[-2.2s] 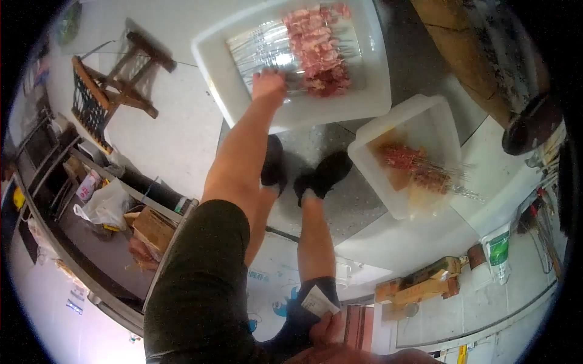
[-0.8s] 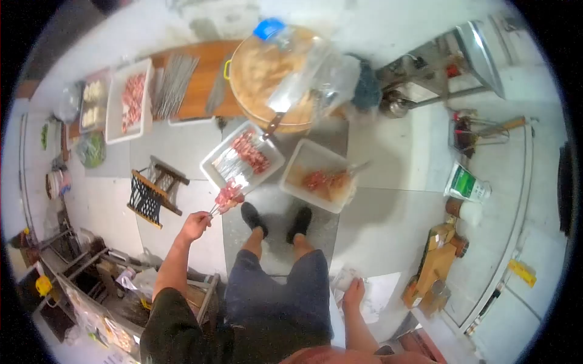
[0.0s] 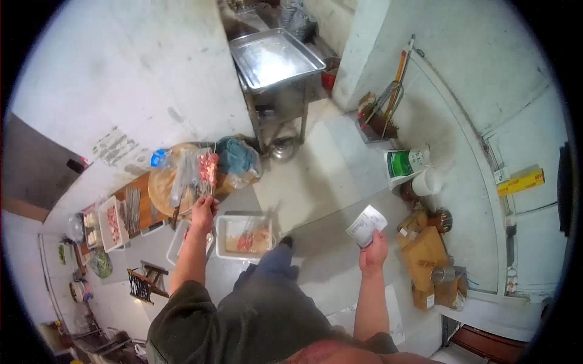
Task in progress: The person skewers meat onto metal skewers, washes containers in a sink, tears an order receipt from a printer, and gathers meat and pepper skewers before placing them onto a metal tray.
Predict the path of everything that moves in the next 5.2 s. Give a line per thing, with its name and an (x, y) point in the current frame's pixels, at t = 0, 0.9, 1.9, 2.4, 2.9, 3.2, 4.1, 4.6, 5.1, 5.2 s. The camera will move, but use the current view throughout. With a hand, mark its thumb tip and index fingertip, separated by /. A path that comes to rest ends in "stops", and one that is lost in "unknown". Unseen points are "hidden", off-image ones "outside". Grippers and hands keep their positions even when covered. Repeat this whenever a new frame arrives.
white paper order receipt: (366, 226) (395, 83) (336, 21) (322, 21) (310, 36) (303, 63) (254, 160) (244, 247) (285, 337) (291, 348)
small bunch of chunky meat skewers: (208, 173) (286, 51) (273, 42) (273, 42) (273, 42) (273, 42) (273, 42) hidden hidden hidden
left hand: (210, 197)/(213, 200) (296, 56)/(297, 55) (285, 37)/(287, 39) (284, 36)/(282, 40) (359, 153)/(359, 155) (390, 194)/(391, 192) (385, 238)/(385, 234) (393, 253)/(393, 249) (400, 285)/(399, 284) (402, 284)/(401, 282)
right hand: (376, 230)/(373, 221) (402, 83)/(397, 81) (340, 19)/(337, 21) (325, 18)/(322, 20) (311, 31)/(307, 36) (303, 56)/(299, 62) (250, 153)/(250, 159) (238, 242)/(239, 246) (277, 338)/(279, 338) (283, 349)/(285, 348)

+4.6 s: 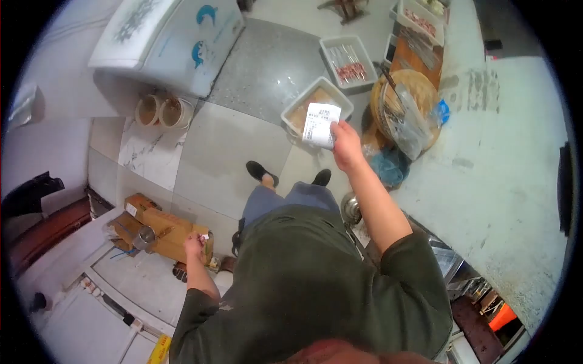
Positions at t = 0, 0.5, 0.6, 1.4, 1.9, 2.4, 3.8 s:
white paper order receipt: (322, 125) (195, 86) (180, 82) (92, 120) (73, 171) (64, 196) (50, 210)
left hand: (196, 231)/(198, 234) (163, 213)/(165, 213) (163, 215)/(165, 215) (169, 242)/(172, 241) (148, 242)/(152, 240) (141, 240)/(142, 238) (78, 208)/(80, 205)
right hand: (332, 124)/(326, 119) (201, 78)/(200, 79) (184, 74)/(184, 76) (91, 110)/(94, 114) (68, 162)/(71, 165) (60, 190)/(62, 192) (48, 211)/(50, 211)

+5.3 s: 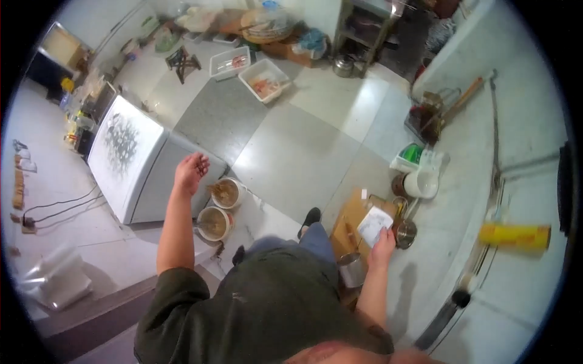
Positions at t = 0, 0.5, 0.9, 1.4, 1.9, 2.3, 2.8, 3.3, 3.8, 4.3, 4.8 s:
white paper order receipt: (374, 227) (313, 60) (301, 35) (289, 41) (293, 57) (295, 61) (295, 62) stops
left hand: (199, 155)/(203, 158) (211, 102)/(214, 104) (230, 56)/(233, 58) (262, 55)/(264, 57) (269, 74)/(270, 76) (271, 75)/(272, 78) (272, 81)/(271, 85) (268, 81)/(270, 82) stops
right hand: (383, 228)/(379, 223) (320, 57)/(317, 60) (305, 30)/(304, 34) (292, 38)/(291, 41) (296, 54)/(294, 56) (298, 58)/(297, 61) (298, 60)/(296, 62) stops

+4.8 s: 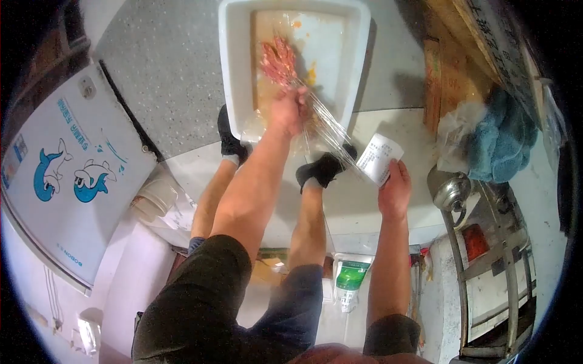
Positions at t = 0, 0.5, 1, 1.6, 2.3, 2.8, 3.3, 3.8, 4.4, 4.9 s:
bunch of thin red meat skewers: (281, 65) (279, 65) (279, 64) (279, 64) (281, 64) (288, 57) (297, 58) (294, 54) (286, 48) (289, 46)
left hand: (294, 89)/(299, 89) (292, 90)/(303, 91) (290, 89)/(301, 91) (292, 88)/(301, 91) (311, 85)/(301, 88) (312, 84)/(298, 91) (312, 85)/(305, 87) (308, 82)/(303, 84) (303, 79)/(303, 82) (302, 80)/(303, 82)

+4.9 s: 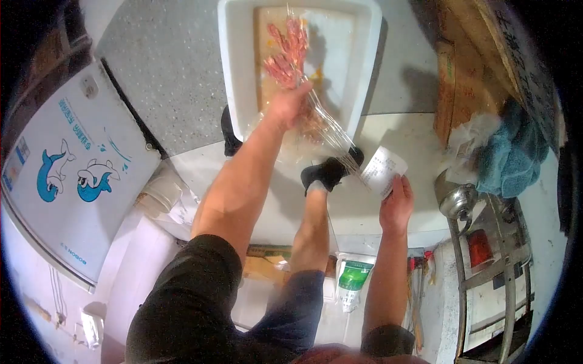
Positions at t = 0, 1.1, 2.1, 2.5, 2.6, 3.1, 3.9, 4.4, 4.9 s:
white paper order receipt: (383, 170) (387, 175) (400, 282) outside outside outside outside outside outside
bunch of thin red meat skewers: (293, 45) (277, 61) (223, 119) hidden hidden hidden (511, 343) stops
left hand: (307, 83)/(308, 84) (301, 80)/(297, 87) (262, 202)/(266, 198) outside outside outside (503, 344)/(503, 345) outside outside
right hand: (398, 177)/(391, 172) (401, 181)/(394, 176) (411, 291)/(405, 282) outside outside outside outside outside outside

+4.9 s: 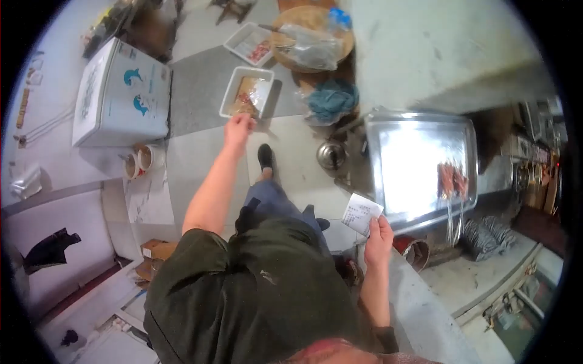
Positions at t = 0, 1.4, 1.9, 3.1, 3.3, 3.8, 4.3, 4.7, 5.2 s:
white paper order receipt: (362, 214) (274, 126) (275, 124) (276, 128) (277, 128) (276, 126) stops
left hand: (250, 117)/(254, 119) (244, 90)/(245, 91) (253, 116)/(250, 121) (247, 118)/(248, 119) (250, 117)/(250, 119) (249, 119)/(250, 121) (252, 119)/(251, 119) stops
right hand: (372, 221)/(370, 215) (279, 123)/(277, 125) (280, 122)/(278, 123) (282, 125)/(279, 127) (282, 125)/(280, 128) (282, 124)/(279, 126) stops

